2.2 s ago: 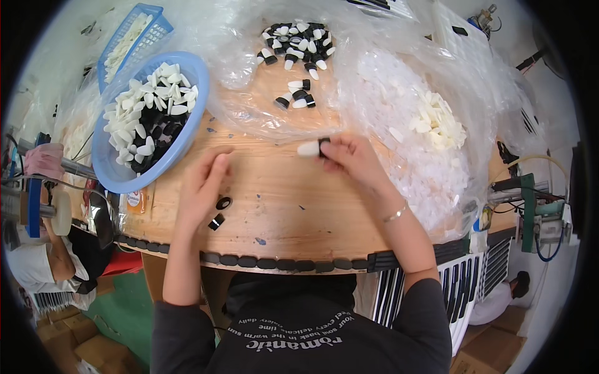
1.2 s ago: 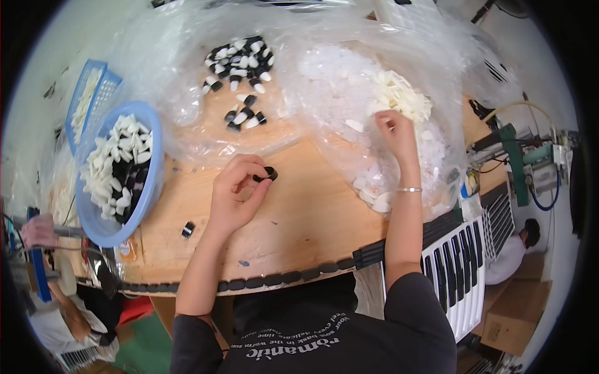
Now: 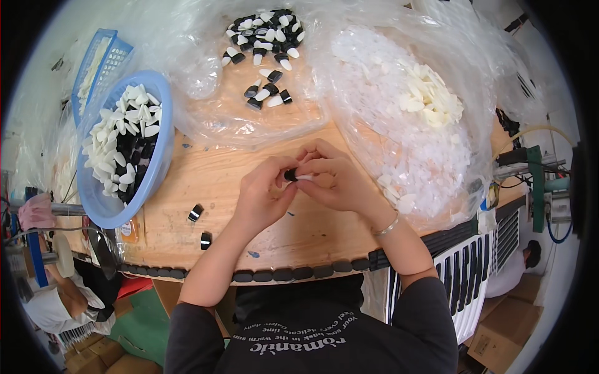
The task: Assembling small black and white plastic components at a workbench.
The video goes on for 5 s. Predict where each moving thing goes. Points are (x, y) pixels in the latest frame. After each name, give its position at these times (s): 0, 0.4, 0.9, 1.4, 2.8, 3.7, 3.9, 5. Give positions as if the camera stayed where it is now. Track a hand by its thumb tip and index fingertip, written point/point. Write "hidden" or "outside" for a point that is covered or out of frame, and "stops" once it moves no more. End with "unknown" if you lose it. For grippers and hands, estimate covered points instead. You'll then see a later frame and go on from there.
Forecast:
black oval plastic collar: (291, 175) (295, 159) (297, 154) (302, 161) (294, 170) (300, 167) (300, 168) (280, 167)
white plastic tip: (305, 178) (312, 159) (293, 157) (288, 167) hidden hidden hidden (269, 173)
left hand: (294, 183)/(294, 162) (287, 169)/(286, 161) (282, 165)/(282, 161) (289, 172)/(290, 165) (282, 174)/(285, 166) (284, 173)/(289, 164) (291, 175)/(294, 167) (282, 176)/(272, 150)
right hand: (301, 178)/(296, 170) (304, 162)/(294, 158) (303, 160)/(310, 142) (308, 169)/(320, 148) (303, 176)/(301, 168) (309, 178)/(305, 171) (307, 179)/(306, 170) (368, 143)/(365, 129)

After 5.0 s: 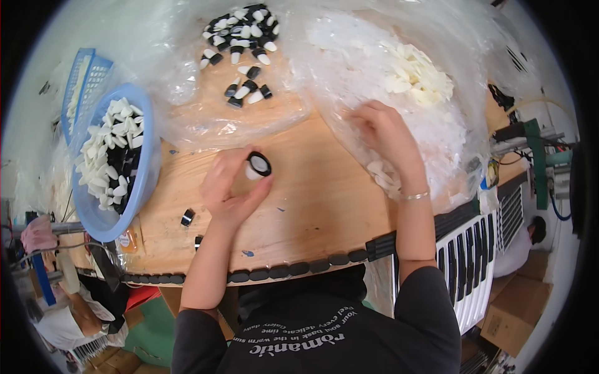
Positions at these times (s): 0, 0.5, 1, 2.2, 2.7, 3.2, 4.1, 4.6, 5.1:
black oval plastic collar: (259, 164) (270, 169) (287, 168) (277, 175) (257, 157) (268, 158) (271, 159) (280, 160) (277, 158)
white plastic tip: (253, 170) (263, 175) (279, 178) hidden (253, 163) (262, 164) (266, 165) (274, 167) hidden
left hand: (267, 172)/(252, 148) (276, 176)/(259, 155) (291, 175)/(275, 153) (286, 176)/(277, 152) (267, 166)/(253, 142) (273, 167)/(260, 142) (273, 170)/(266, 144) (284, 169)/(271, 146) (276, 167)/(263, 146)
right hand: (356, 130)/(350, 116) (356, 123)/(356, 114) (293, 165)/(301, 157) (280, 172)/(272, 163) (381, 116)/(384, 117) (377, 133)/(384, 131) (384, 141)/(382, 132) (291, 159)/(291, 148) (282, 164)/(280, 160)

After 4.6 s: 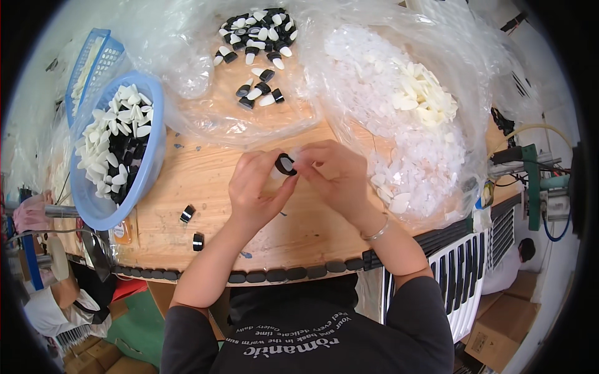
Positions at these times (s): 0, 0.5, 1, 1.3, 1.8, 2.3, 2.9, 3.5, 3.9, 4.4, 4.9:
black oval plastic collar: (285, 165) (282, 163) (292, 180) (289, 167) (302, 156) (299, 155) (249, 70) stops
black oval plastic collar: (187, 213) (187, 213) (187, 213) (187, 213) (187, 213) (187, 213) (197, 205) (276, 163) (276, 164) (281, 168) (283, 172)
white plastic tip: (279, 171) hidden hidden hidden (283, 158) (282, 159) (241, 78) stops
white plastic tip: hidden hidden hidden hidden hidden hidden hidden hidden hidden (353, 105) (299, 167)
left hand: (290, 174)/(282, 150) (283, 171)/(274, 150) (295, 186)/(290, 163) (290, 178)/(286, 154) (263, 157)/(267, 157) (258, 165)/(263, 164) (203, 209)/(196, 204) (271, 173)/(269, 170) (272, 172)/(269, 145) (280, 175)/(282, 158) (285, 180)/(284, 160)
right hand: (299, 165)/(301, 155) (290, 169)/(289, 165) (290, 175)/(285, 169) (289, 170)/(282, 157) (300, 159)/(292, 147) (296, 158)/(288, 151) (399, 91)/(401, 84) (376, 140)/(379, 143) (424, 109)/(424, 107) (366, 113)/(368, 102) (300, 172)/(300, 162)

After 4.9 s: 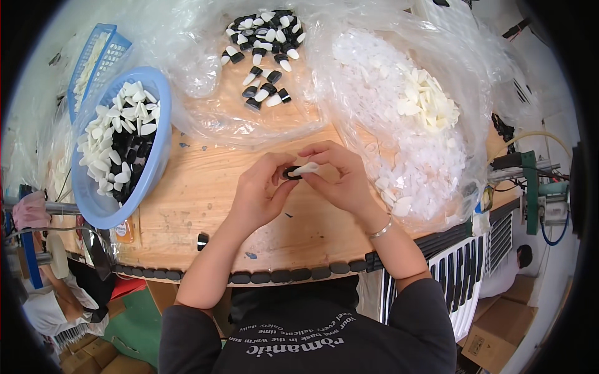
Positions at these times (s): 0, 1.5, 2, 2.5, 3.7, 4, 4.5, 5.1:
black oval plastic collar: (292, 173) (297, 166) (295, 170) (297, 167) (305, 179) (303, 179) (297, 177) (301, 181)
white plastic tip: (307, 169) (311, 166) (310, 169) (308, 164) (292, 180) stops
left hand: (293, 182)/(293, 161) (286, 172)/(286, 165) (284, 171)/(284, 170) (282, 165)/(283, 166) (288, 181)/(292, 178) stops
right hand: (308, 174)/(308, 163) (302, 172)/(292, 162) (300, 177)/(293, 161) (301, 174)/(311, 140) (309, 188)/(312, 164) (307, 189)/(312, 170) (303, 189)/(309, 178) (309, 192)/(310, 182)

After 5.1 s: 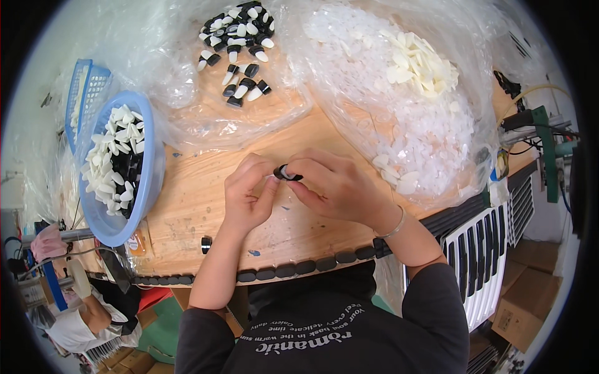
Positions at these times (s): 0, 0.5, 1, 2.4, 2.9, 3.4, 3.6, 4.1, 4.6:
black oval plastic collar: (286, 173) (282, 166) (273, 166) (282, 169) (286, 167) (289, 170) (289, 170) (296, 169) (297, 170)
white plastic tip: (271, 176) (272, 171) (272, 166) hidden (273, 165) (276, 165) (278, 165) stops
left hand: (274, 176)/(277, 170) (283, 176)/(275, 153) (276, 175)/(266, 149) (287, 176)/(273, 153) (275, 171)/(271, 155) (274, 169)/(276, 165) (272, 170)/(273, 165) (275, 162)/(276, 154) (277, 168)/(280, 166)
right hand: (295, 184)/(292, 174) (286, 179)/(286, 169) (377, 137)/(379, 134) (286, 169)/(278, 155) (288, 172)/(279, 162) (285, 178)/(283, 159) (286, 178)/(284, 159) (291, 175)/(292, 160) (292, 176)/(295, 163)

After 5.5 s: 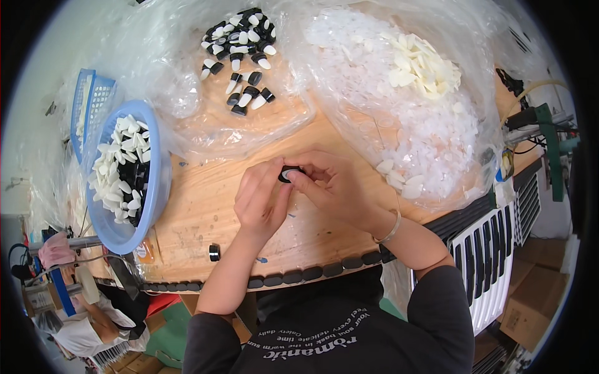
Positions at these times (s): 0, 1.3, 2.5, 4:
left hand: (289, 181)/(282, 160) (277, 178)/(278, 174) (292, 181)/(279, 158) (289, 185)/(285, 160)
right hand: (292, 179)/(284, 165) (288, 182)/(288, 165) (292, 173)/(285, 162) (300, 179)/(306, 176)

